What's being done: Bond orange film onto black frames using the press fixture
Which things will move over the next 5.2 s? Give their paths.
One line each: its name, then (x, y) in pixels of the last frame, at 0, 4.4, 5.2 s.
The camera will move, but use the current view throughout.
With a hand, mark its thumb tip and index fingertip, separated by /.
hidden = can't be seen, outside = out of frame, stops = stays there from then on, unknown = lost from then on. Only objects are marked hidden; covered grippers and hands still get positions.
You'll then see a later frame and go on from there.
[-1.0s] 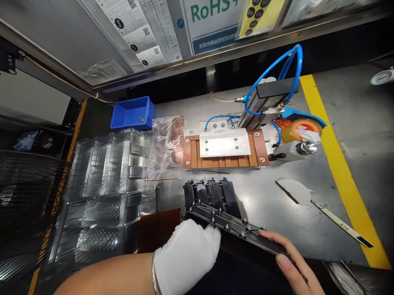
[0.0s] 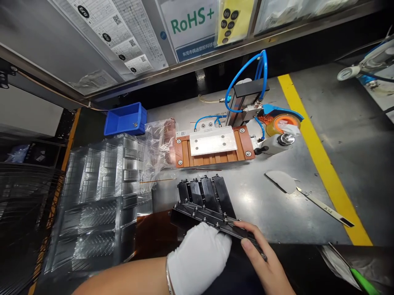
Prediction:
white wiping cloth: (289, 128) (291, 128) (285, 156)
right hand: (243, 239)/(235, 225) (292, 122)/(292, 123) (292, 139)/(293, 137)

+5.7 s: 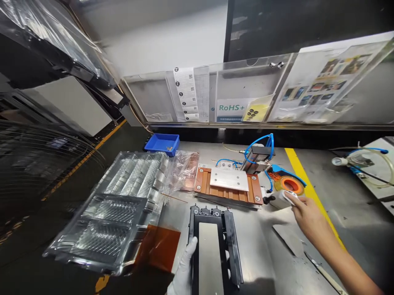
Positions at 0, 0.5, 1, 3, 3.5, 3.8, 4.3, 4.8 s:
black plastic frame with window: (209, 256) (211, 254) (216, 258) (98, 244) (98, 238) stops
white wiping cloth: (284, 202) (210, 230) (220, 230) hidden (258, 225) stops
stack of orange films: (158, 248) (158, 248) (158, 248) (158, 248) (158, 248) (156, 253) (174, 243) (182, 255)
left hand: (200, 243)/(211, 239) (205, 243)/(212, 239) (207, 247)/(215, 243) (81, 248)/(72, 244) (125, 274)/(120, 271) (142, 266)/(142, 272) (163, 265)/(172, 248) (172, 259)/(179, 254)
right hand: (292, 206)/(282, 197) (219, 242)/(205, 224) (231, 243)/(216, 223) unknown

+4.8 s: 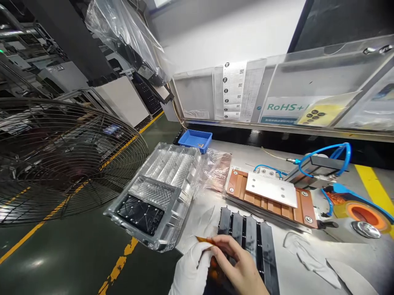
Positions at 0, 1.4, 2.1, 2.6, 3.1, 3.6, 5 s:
orange film sheet: hidden (290, 250) (282, 232) (272, 188) stops
stack of orange films: (211, 250) (202, 236) (200, 239) stops
left hand: (207, 252)/(213, 248) (198, 222)/(196, 206) (251, 206)/(249, 212) (253, 178)/(247, 182) (251, 178)/(246, 182) (249, 178)/(247, 181) (248, 174)/(245, 178)
right hand: (213, 247)/(210, 242) (301, 246)/(298, 247) (303, 225)/(293, 240) (298, 192)/(304, 205) (292, 186)/(301, 196) (303, 190)/(318, 204) (328, 212)/(326, 208)

